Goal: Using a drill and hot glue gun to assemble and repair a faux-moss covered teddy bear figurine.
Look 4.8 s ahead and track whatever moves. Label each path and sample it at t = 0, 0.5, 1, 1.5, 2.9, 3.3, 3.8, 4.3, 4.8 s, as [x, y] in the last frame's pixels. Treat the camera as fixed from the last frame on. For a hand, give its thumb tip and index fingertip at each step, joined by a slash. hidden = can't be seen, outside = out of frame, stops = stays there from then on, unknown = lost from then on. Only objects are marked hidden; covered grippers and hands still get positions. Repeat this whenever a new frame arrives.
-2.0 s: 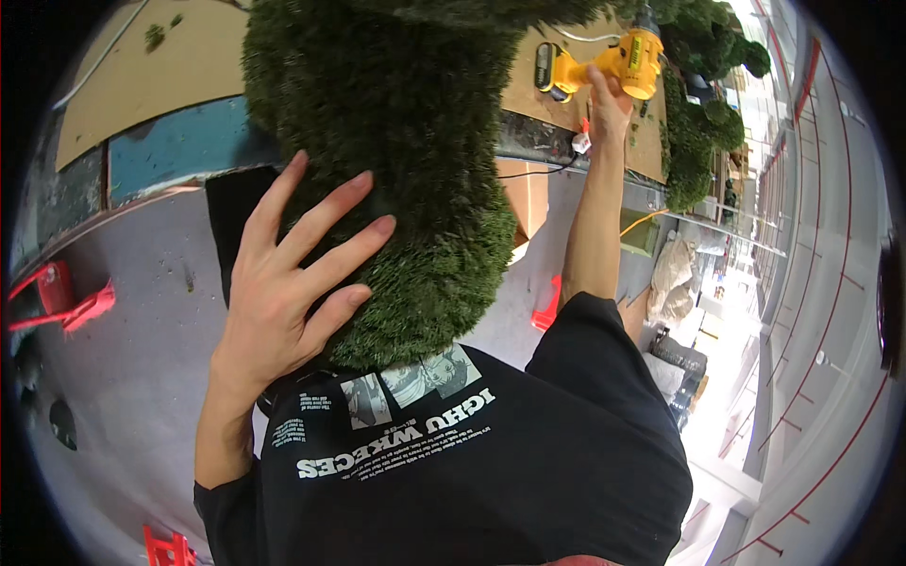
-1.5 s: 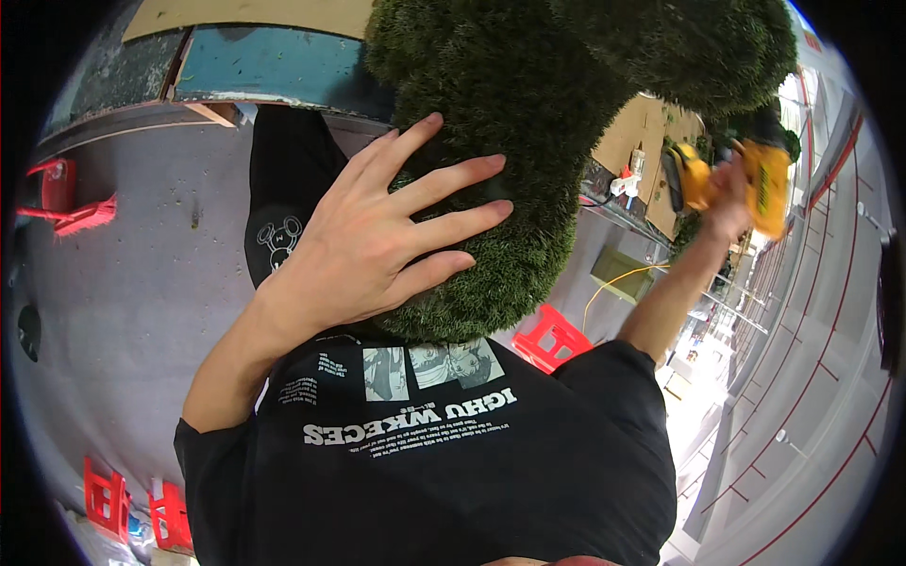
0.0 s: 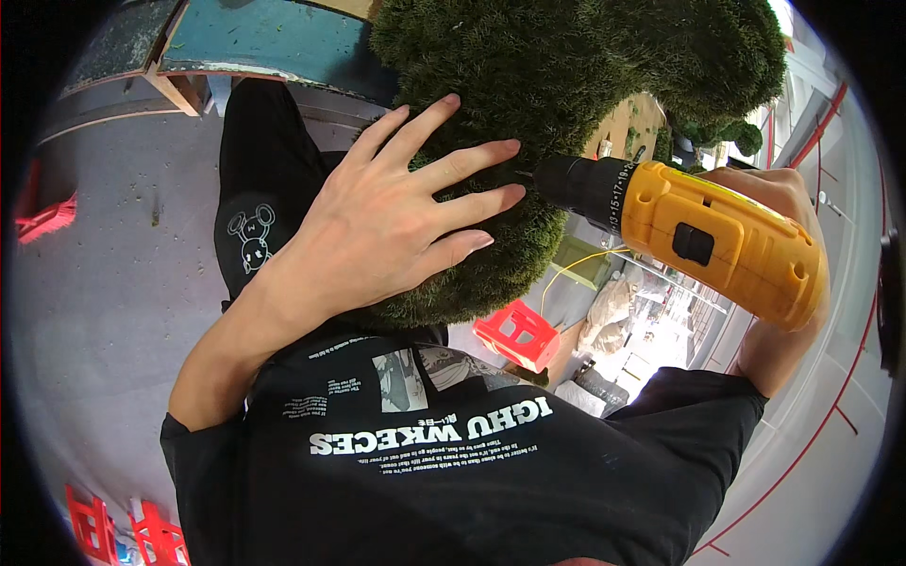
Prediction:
yellow cordless drill: [701, 233] [694, 222] [681, 197] [665, 180] [760, 234] [653, 132] [652, 134] [641, 119] [641, 119]
white hot glue gun: [591, 165] [591, 165] [591, 165] [591, 165] [591, 165] [591, 165] [591, 165] [590, 156] [656, 230]
left hand: [475, 237]/[510, 193] [465, 235]/[501, 193] [463, 226]/[504, 193] [457, 218]/[497, 186] [431, 220]/[472, 186] [410, 211]/[440, 174] [402, 214]/[419, 171] [418, 225]/[456, 188] [448, 231]/[484, 194]
right hand: [690, 245]/[701, 204] [698, 229]/[712, 172] [703, 205]/[702, 148] [708, 200]/[702, 142] [725, 204]/[723, 184] [633, 93]/[633, 97] [604, 97]/[617, 99] [576, 150]/[576, 166] [630, 240]/[637, 215]

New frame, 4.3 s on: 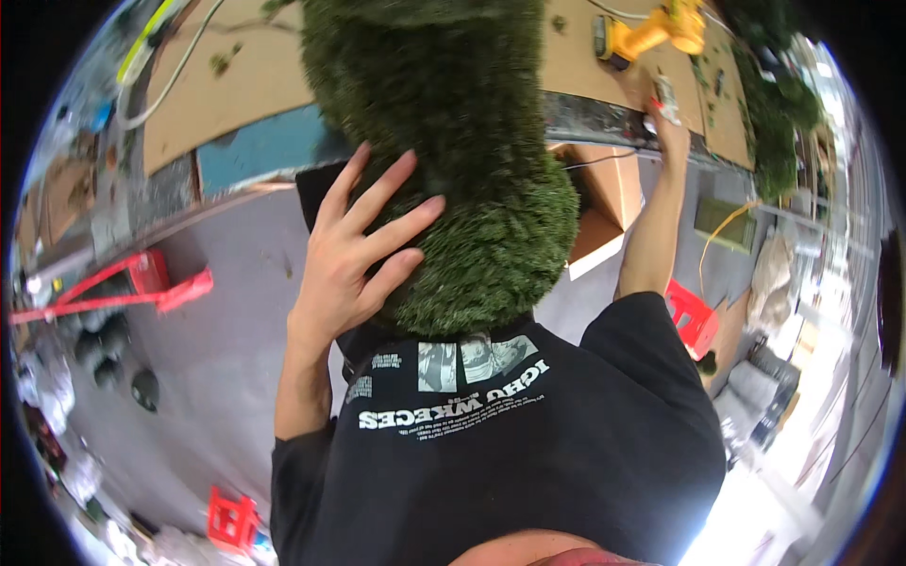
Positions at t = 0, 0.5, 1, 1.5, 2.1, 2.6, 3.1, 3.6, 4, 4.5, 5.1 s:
white hot glue gun: [664, 102] [738, 166] [638, 179] [622, 174] [661, 139] [644, 135] [652, 139] [687, 145] [710, 148] [712, 168] [668, 185]
left hand: [415, 251]/[434, 206] [436, 249]/[451, 204] [439, 248]/[455, 202] [439, 249]/[455, 202] [426, 252]/[447, 206] [412, 251]/[427, 205] [402, 250]/[409, 201] [395, 252]/[400, 202] [388, 251]/[391, 201] [387, 252]/[392, 201] [477, 188]/[485, 164]
right hand: [647, 100]/[660, 118] [714, 189]/[713, 153] [621, 231]/[623, 186] [611, 228]/[611, 185] [663, 146]/[641, 139] [639, 136]/[634, 148] [631, 141]/[629, 151] [680, 146]/[671, 150] [679, 139]/[674, 148] [703, 169]/[685, 174] [666, 216]/[637, 219]

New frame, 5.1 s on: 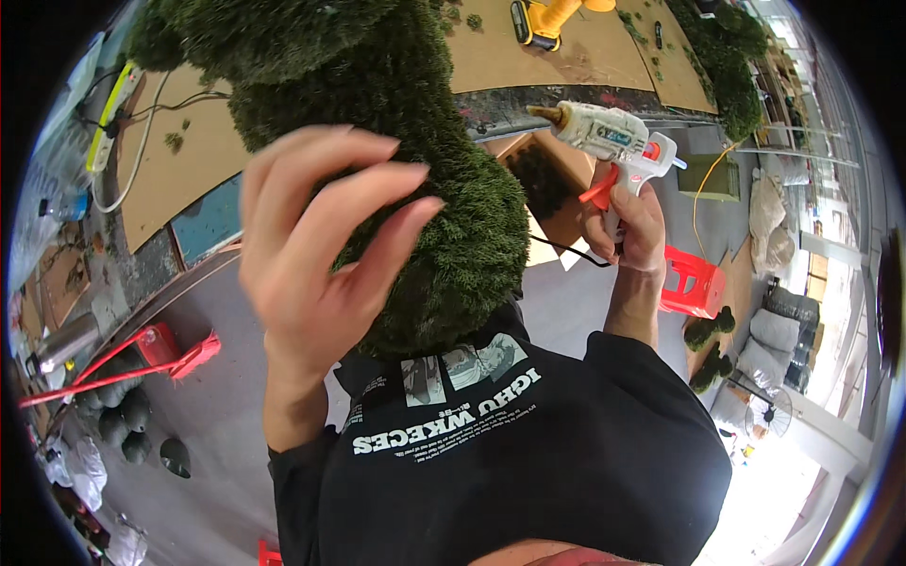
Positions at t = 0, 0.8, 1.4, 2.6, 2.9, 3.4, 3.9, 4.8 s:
white hot glue gun: [616, 146] [614, 169] [616, 168] [625, 166] [632, 156] [641, 151] [615, 136] [524, 129]
left hand: [404, 202]/[396, 178] [492, 177]/[474, 97] [499, 170]/[462, 91] [430, 176]/[387, 110] [318, 228]/[269, 164] [177, 321]/[172, 312] [234, 329]/[214, 321] [377, 267]/[373, 215]
right hand: [621, 178]/[594, 190] [608, 220]/[588, 212] [609, 221]/[590, 204] [621, 221]/[590, 207] [636, 208]/[600, 200] [643, 202]/[609, 198] [621, 213]/[591, 156] [551, 194]/[531, 140]

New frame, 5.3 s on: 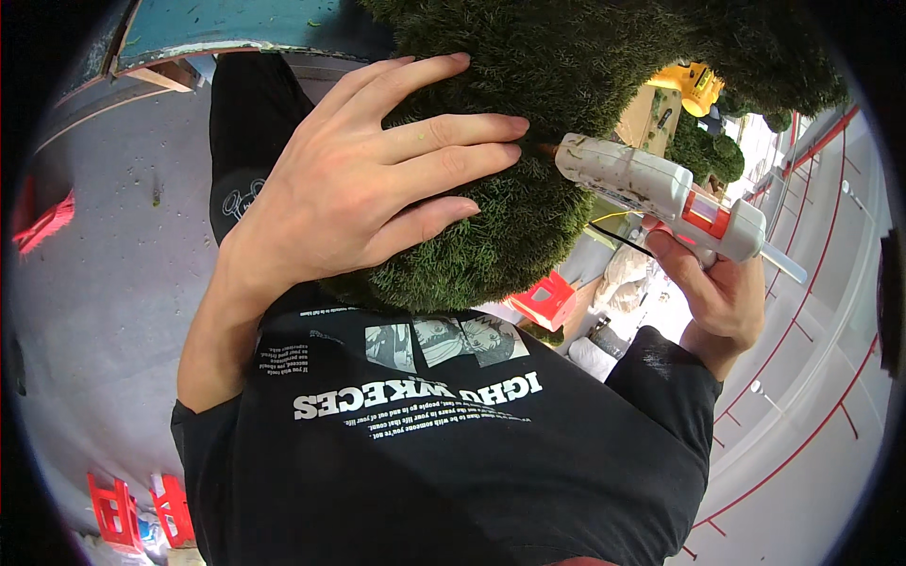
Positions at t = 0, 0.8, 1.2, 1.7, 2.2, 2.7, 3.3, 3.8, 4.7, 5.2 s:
white hot glue gun: [658, 192] [657, 191] [657, 191] [657, 192] [657, 192] [653, 191] [709, 186] [582, 82] [615, 106] hidden
small faux-moss tuft: hidden hidden hidden hidden hidden hidden hidden hidden [640, 56] [650, 130]
right hand: [643, 245]/[654, 208] [643, 244]/[651, 212] [648, 245]/[655, 206] [645, 244]/[656, 210] [643, 246]/[650, 211] [656, 259]/[668, 213] [696, 209]/[680, 190] [577, 96]/[573, 111] [653, 59]/[647, 43] [655, 144]/[663, 98]

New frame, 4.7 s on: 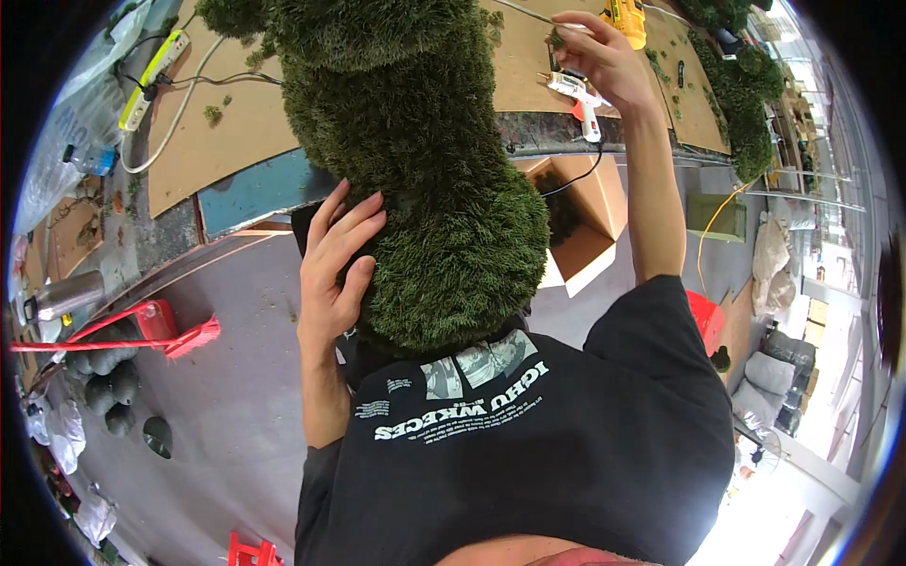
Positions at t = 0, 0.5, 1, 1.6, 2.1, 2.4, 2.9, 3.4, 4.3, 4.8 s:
small faux-moss tuft: [556, 40] [485, 118] [414, 184] [422, 186] [425, 183] [423, 184] [422, 185] [428, 181] [418, 182] [417, 192]
left hand: [371, 255]/[381, 216] [388, 254]/[397, 213] [401, 252]/[403, 210] stops
right hand: [564, 33]/[553, 24] [500, 124]/[466, 88] [437, 180]/[408, 172] [440, 180]/[417, 174] [443, 175]/[424, 169] [441, 174]/[422, 170] [433, 178]/[422, 167] [435, 171]/[430, 159] [427, 181]/[415, 165] [428, 186]/[408, 173]

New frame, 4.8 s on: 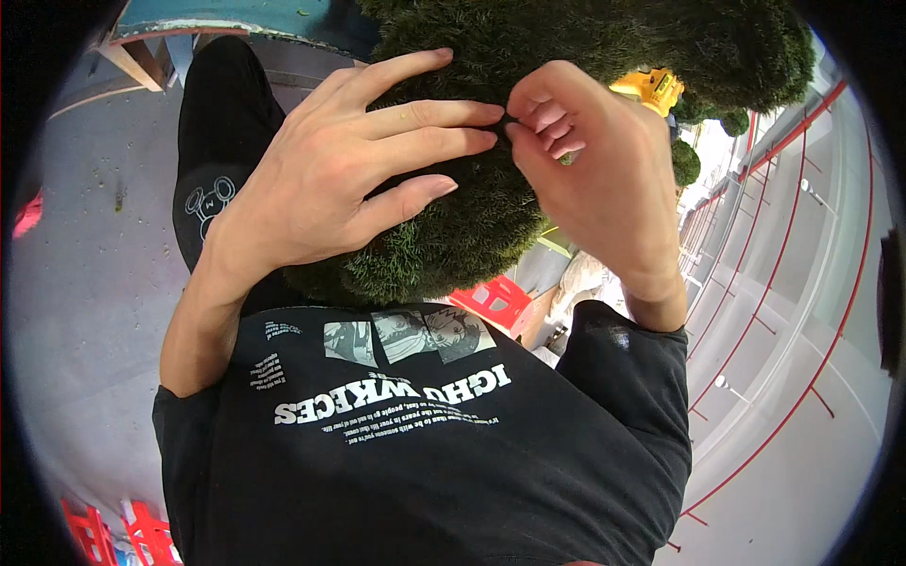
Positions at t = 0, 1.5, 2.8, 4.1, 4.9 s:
left hand: [424, 179]/[469, 136] [425, 175]/[467, 138] [441, 188]/[470, 124] [442, 218]/[456, 125] outside
right hand: [517, 125]/[518, 101] [514, 137]/[540, 126] [630, 185]/[631, 185] [661, 435]/[648, 439] [657, 442]/[641, 452]

